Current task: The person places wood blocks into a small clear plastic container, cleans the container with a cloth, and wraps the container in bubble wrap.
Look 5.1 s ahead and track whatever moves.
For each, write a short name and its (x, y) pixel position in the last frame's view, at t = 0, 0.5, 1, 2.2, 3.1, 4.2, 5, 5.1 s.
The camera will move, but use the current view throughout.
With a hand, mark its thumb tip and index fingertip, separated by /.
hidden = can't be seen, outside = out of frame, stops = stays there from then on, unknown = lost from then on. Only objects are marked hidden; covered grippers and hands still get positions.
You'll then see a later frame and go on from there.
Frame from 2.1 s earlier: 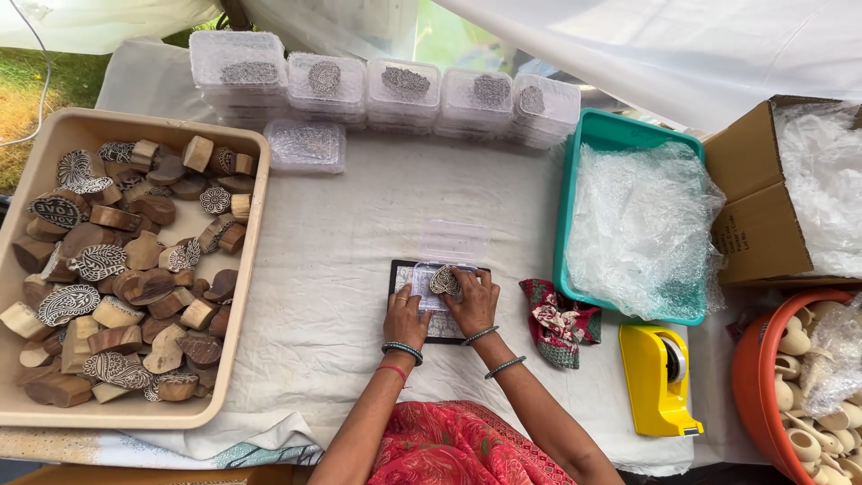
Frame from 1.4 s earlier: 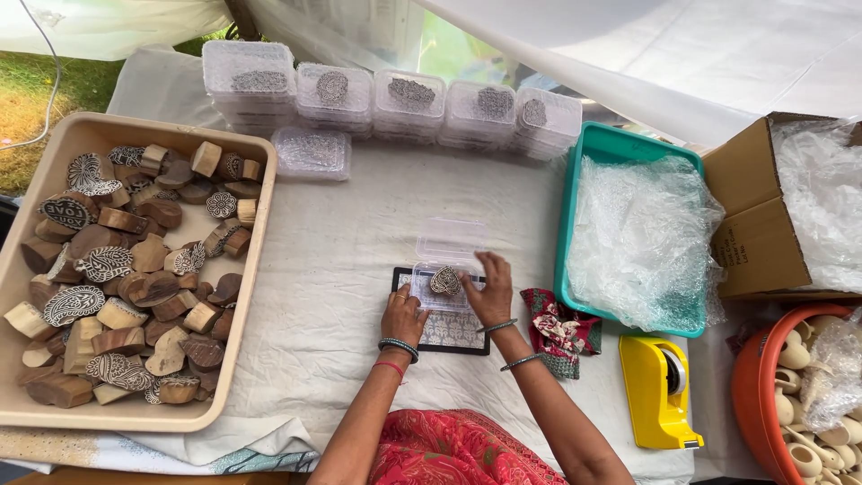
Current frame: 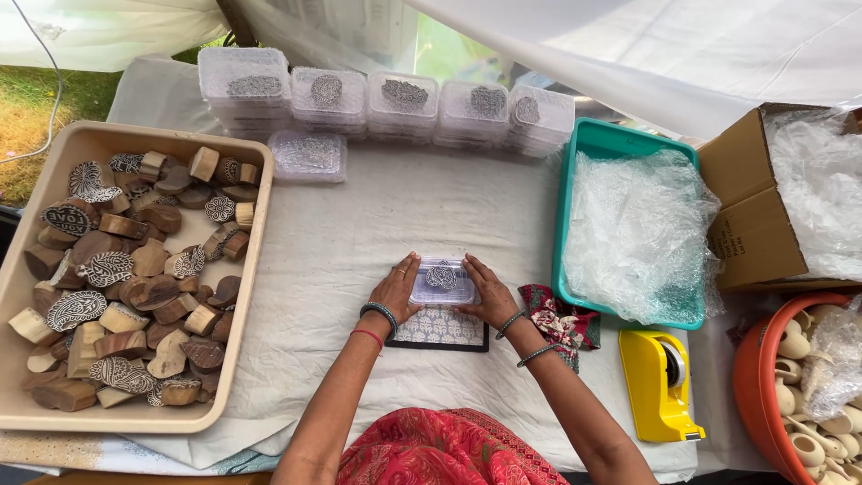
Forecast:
bubble wrap sheet: (637, 234) (637, 234) (637, 234) (637, 234) (633, 215) (643, 211) (589, 181) (589, 182)
left hand: (419, 307)/(417, 263) (420, 309)/(414, 265) (422, 295)/(401, 263) (417, 294)/(405, 262) (432, 302)/(429, 271) (618, 223)/(595, 200) (586, 184)/(594, 173) (587, 187)/(594, 174)
right hand: (457, 312)/(464, 258) (457, 311)/(463, 261) (461, 293)/(479, 270) (462, 291)/(471, 275) (584, 271)/(585, 267) (637, 240)/(638, 225) (617, 225)/(620, 218) (604, 233)/(600, 232)

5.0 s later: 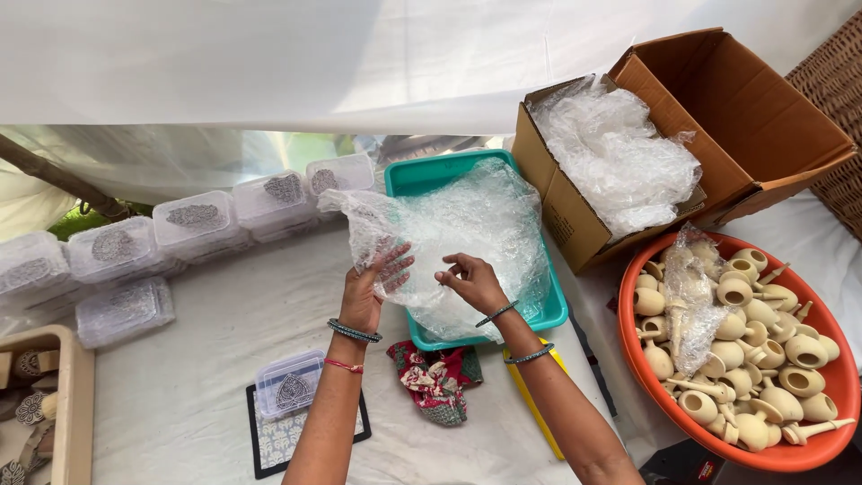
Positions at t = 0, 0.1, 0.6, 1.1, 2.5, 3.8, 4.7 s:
bubble wrap sheet: (397, 242) (395, 245) (234, 320) (238, 415) (310, 360) (321, 368) (314, 364)
left hand: (376, 257)/(388, 239) (374, 261)/(385, 242) (195, 395)/(184, 355) (187, 478)/(180, 422) (204, 384)/(204, 383) (273, 457)/(250, 435) (251, 442)/(203, 403)
right hand: (446, 271)/(452, 260) (441, 281)/(442, 280) (686, 434)/(688, 414) (354, 368)/(373, 327) (375, 374)/(382, 366) (392, 429)/(395, 428) (290, 419)/(283, 353)

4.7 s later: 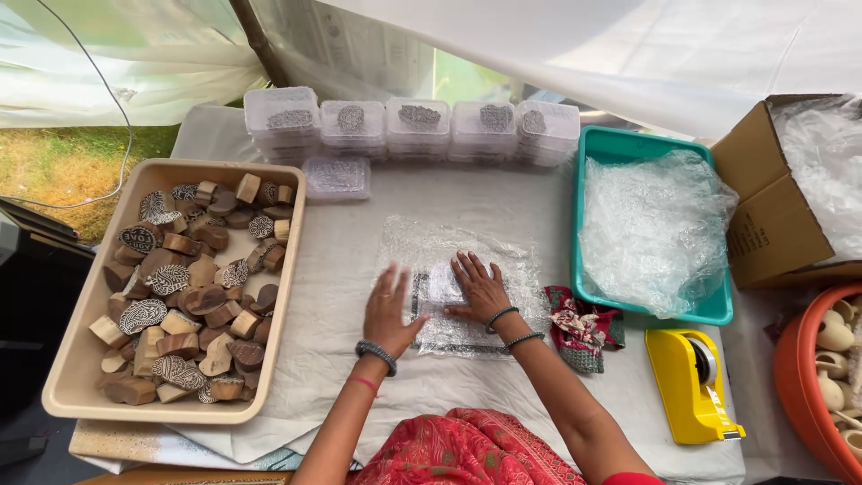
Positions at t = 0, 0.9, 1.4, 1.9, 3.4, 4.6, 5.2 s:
small clear plastic container: (453, 283) (457, 278) (463, 291) (463, 298) (465, 294) (453, 282) (453, 282)
bubble wrap sheet: (458, 283) (456, 295) (459, 303) (457, 314) (464, 308) (452, 302) (455, 297)
left hand: (422, 318)/(401, 271) (441, 301)/(429, 245) (402, 287)/(406, 272) (442, 306)/(446, 271) (450, 322)/(463, 299) (398, 292)/(390, 295) (472, 327)/(466, 293)
right hand: (445, 316)/(454, 259) (475, 301)/(482, 255) (501, 282)/(511, 282) (488, 297)/(476, 268) (491, 359)/(477, 327) (464, 288)/(472, 282) (468, 281)/(472, 273)

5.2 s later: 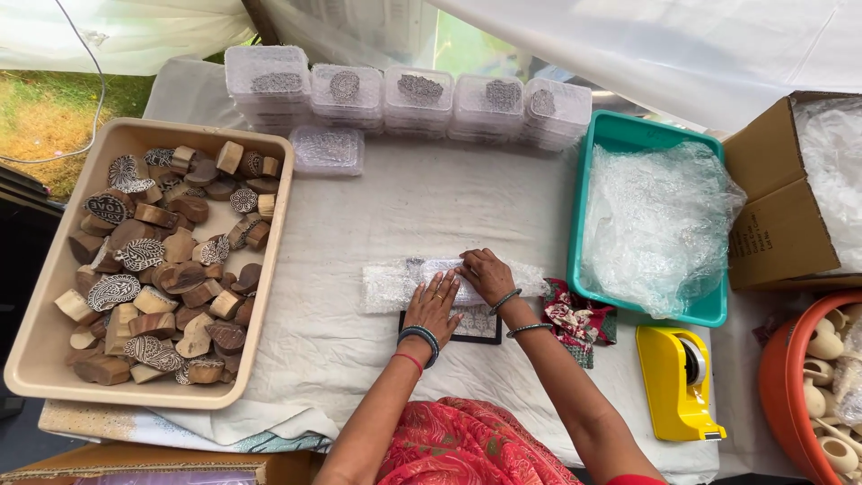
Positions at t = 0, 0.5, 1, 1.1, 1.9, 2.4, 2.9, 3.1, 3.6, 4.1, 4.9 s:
small clear plastic container: (439, 279) (439, 279) (439, 279) (439, 279) (503, 274) (511, 278) (509, 276) (509, 278) (488, 270) (453, 279) (422, 270)
strip of clear tape: hidden hidden hidden hidden hidden (707, 399) (721, 416) (722, 438) (714, 460) (473, 273) (453, 261)
left hand: (461, 316)/(457, 280) (459, 315)/(457, 279) (459, 315)/(457, 278) (458, 316)/(456, 277) (455, 302)/(447, 267) (455, 295)/(447, 264) (451, 295)/(446, 260) (451, 296)/(446, 260) (446, 298)/(442, 260) (449, 304)/(445, 264) (448, 303)/(449, 265)
right hand: (460, 268)/(463, 260) (465, 317)/(466, 286) (489, 284)/(495, 257) (468, 302)/(468, 274) (526, 304)/(541, 289) (715, 406)/(710, 407) (732, 418)/(728, 421) (723, 438)/(718, 440) (716, 460)/(718, 460) (480, 269)/(478, 272) (455, 259)/(471, 259)

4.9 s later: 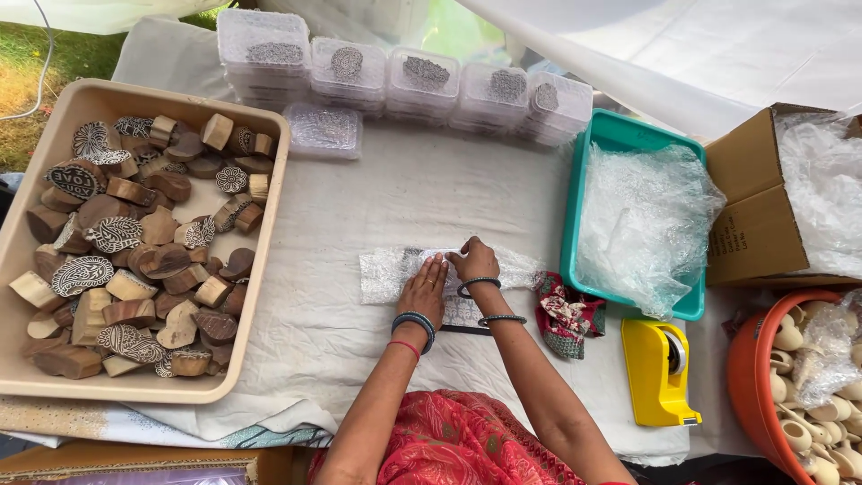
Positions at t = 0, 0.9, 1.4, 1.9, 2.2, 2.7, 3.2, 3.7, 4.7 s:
bubble wrap sheet: (442, 273) (449, 271) (446, 267) (460, 268) (465, 268) (456, 269) (462, 271) stops
left hand: (440, 299)/(444, 261) (433, 302)/(436, 258) (408, 291)/(410, 279) (406, 268)/(406, 247) (408, 267)/(417, 255) (392, 267)/(366, 251) (400, 264)/(394, 259) (439, 255)/(433, 258) (448, 284)/(437, 251)
right hand: (449, 254)/(465, 255) (444, 283)/(440, 253) (425, 299)/(420, 269) (420, 283)/(421, 277) (420, 284)/(423, 268) (417, 283)/(418, 258) (425, 285)/(421, 265) (446, 277)/(451, 249) (456, 271)/(463, 248)

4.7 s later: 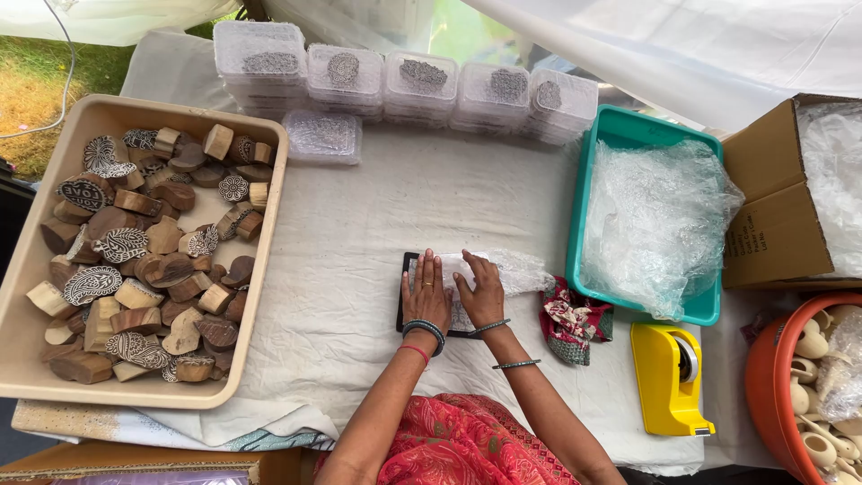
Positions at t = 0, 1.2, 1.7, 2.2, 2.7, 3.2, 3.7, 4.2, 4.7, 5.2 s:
right hand: (455, 275)/(462, 252) (492, 303)/(494, 287) (496, 268)/(491, 237) (506, 301)/(504, 278) (498, 283)/(502, 278) (496, 281)/(492, 261) (498, 274)/(501, 260) (505, 272)/(514, 258) (484, 259)/(492, 253) (480, 257)/(473, 259)

